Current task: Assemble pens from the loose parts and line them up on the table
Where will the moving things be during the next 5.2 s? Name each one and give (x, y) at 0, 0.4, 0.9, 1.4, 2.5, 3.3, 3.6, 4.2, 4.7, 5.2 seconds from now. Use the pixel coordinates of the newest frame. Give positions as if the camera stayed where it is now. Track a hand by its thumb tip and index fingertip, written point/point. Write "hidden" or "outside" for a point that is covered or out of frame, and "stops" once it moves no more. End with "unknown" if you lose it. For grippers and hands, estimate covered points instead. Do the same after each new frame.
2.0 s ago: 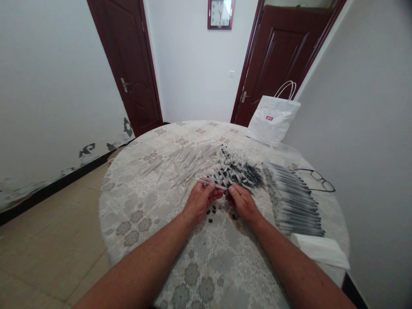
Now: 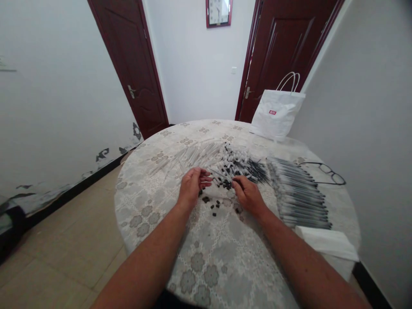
clear pen with black tip: (220, 177) (227, 176) (226, 175) (224, 177) (220, 178) (221, 181) (243, 179) (296, 182) hidden hidden
left hand: (201, 168)/(206, 173) (210, 181)/(212, 178) (215, 186)/(219, 185) (206, 172)/(207, 170) unknown
right hand: (234, 183)/(231, 182) (240, 180)/(238, 179) (238, 181)/(236, 180) (240, 181)/(237, 179) (231, 183)/(229, 184) (228, 188)/(226, 187) (254, 184)/(252, 183) (308, 187)/(304, 184) (264, 182)/(261, 180) (226, 183)/(225, 182)

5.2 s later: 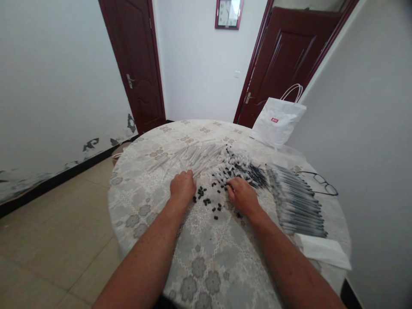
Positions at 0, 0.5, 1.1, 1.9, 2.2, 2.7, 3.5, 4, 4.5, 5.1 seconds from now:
clear pen barrel: hidden hidden (204, 173) (208, 173) (212, 177) (211, 176) (216, 180) (213, 179) stops
thin black ink refill: hidden hidden hidden (242, 184) (236, 181) (242, 180) (223, 184) hidden hidden hidden
small black pen tip: hidden hidden hidden hidden hidden hidden hidden hidden (228, 200) (227, 181)
left hand: (194, 181)/(192, 178) (199, 180)/(196, 181) (207, 173)/(208, 170) (212, 172)/(212, 174) (216, 176)/(213, 176) (213, 174)/(211, 175) (221, 180)/(219, 180) (215, 175)/(215, 178) (214, 174)/(212, 176) (218, 177)/(215, 176)
right hand: (229, 186)/(227, 185) (255, 180)/(252, 179) (250, 198)/(252, 199) (245, 187)/(245, 189) (234, 181)/(234, 179) (237, 181)/(236, 179) (242, 180)/(230, 178) (238, 184)/(235, 183) (231, 202)/(230, 202) (230, 183)/(229, 182)

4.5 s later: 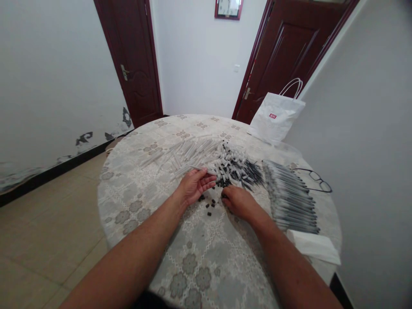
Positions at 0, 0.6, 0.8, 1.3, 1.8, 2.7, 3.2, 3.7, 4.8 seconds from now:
clear pen barrel: (206, 173) (207, 173) (207, 172) (206, 172) (208, 172) (209, 175) (210, 176) (211, 177) (224, 175)
small black pen tip: (223, 197) (222, 178) (222, 179) (221, 179) (221, 180) hidden hidden hidden hidden
left hand: (208, 170)/(206, 172) (212, 173)/(210, 172) (213, 174)/(210, 172) (213, 174)/(210, 172) (215, 175)/(212, 175) (216, 177)/(214, 178) (216, 176)/(214, 178) (216, 177)/(214, 178) (211, 172)/(209, 172)
right hand: (225, 199)/(225, 199) (224, 180)/(224, 179) (224, 181)/(224, 179) (224, 181)/(224, 179) (224, 182)/(223, 180) (227, 181)/(224, 192) (226, 182)/(223, 191) (225, 183)/(222, 192) (242, 173)/(237, 186)

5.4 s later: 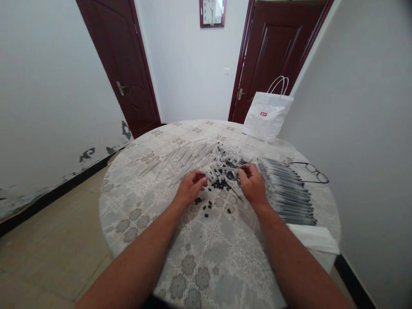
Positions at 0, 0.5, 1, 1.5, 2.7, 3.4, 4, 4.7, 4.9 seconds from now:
clear pen barrel: (227, 169) (235, 168) (237, 167) (216, 172) (206, 177) (206, 181) (234, 184) (286, 191) (282, 191)
left hand: (207, 180)/(207, 177) (224, 191)/(228, 190) (219, 180)/(220, 178) (200, 172)/(201, 171) (193, 168)/(195, 170) (196, 169)/(199, 172) (209, 179)/(209, 180) (200, 175)/(199, 176) (199, 174)/(198, 176)
right hand: (239, 171)/(238, 171) (245, 171)/(242, 169) (250, 168)/(247, 166) (233, 174)/(231, 172) (218, 186)/(215, 181) (214, 187)/(213, 191) (239, 186)/(237, 185) (293, 196)/(290, 194) (293, 196)/(288, 194)

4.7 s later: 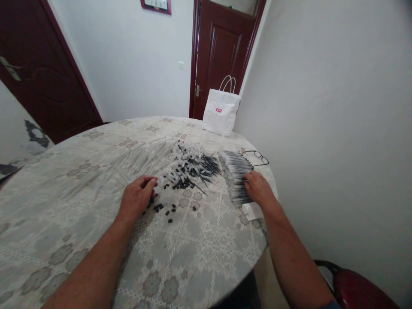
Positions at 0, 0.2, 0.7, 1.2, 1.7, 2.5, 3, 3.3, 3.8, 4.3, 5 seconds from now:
clear pen barrel: hidden hidden hidden hidden hidden (151, 181) (152, 183) (154, 183) (159, 181) stops
thin black ink refill: (198, 186) (198, 186) (198, 186) (198, 186) (198, 186) (198, 186) (198, 186) (199, 188) (182, 177) (190, 175) (175, 183)
left hand: (156, 181)/(157, 182) (155, 180)/(156, 182) (147, 180)/(149, 180) (153, 183)/(157, 182) (158, 185)/(160, 185) (158, 179)/(159, 182) (156, 177)/(156, 183) (156, 177)/(157, 181) (155, 179)/(156, 179) (154, 179)/(156, 178) (162, 183)/(166, 181)
right hand: (246, 182)/(244, 180) (246, 181)/(243, 181) (196, 190)/(192, 189) (177, 194)/(172, 190) (181, 194)/(175, 193) (191, 181)/(184, 179) (203, 183)/(206, 183) (200, 179)/(200, 181) (182, 180)/(180, 180) (182, 179)/(181, 179) (195, 170)/(185, 174)

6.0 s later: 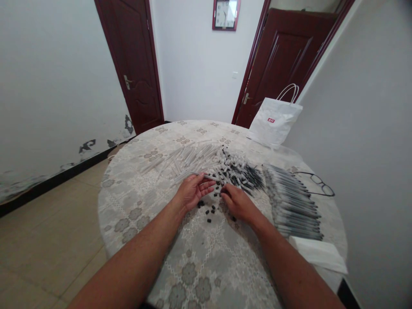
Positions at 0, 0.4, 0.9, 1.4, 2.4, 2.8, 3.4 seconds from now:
small black pen tip: (221, 194) (223, 184) (223, 183) (223, 184) hidden hidden hidden
right hand: (223, 195)/(222, 196) (225, 186)/(225, 183) (224, 185)/(225, 184) (225, 186)/(225, 184) (230, 183)/(225, 190) (228, 185)/(226, 192) (228, 185)/(225, 194)

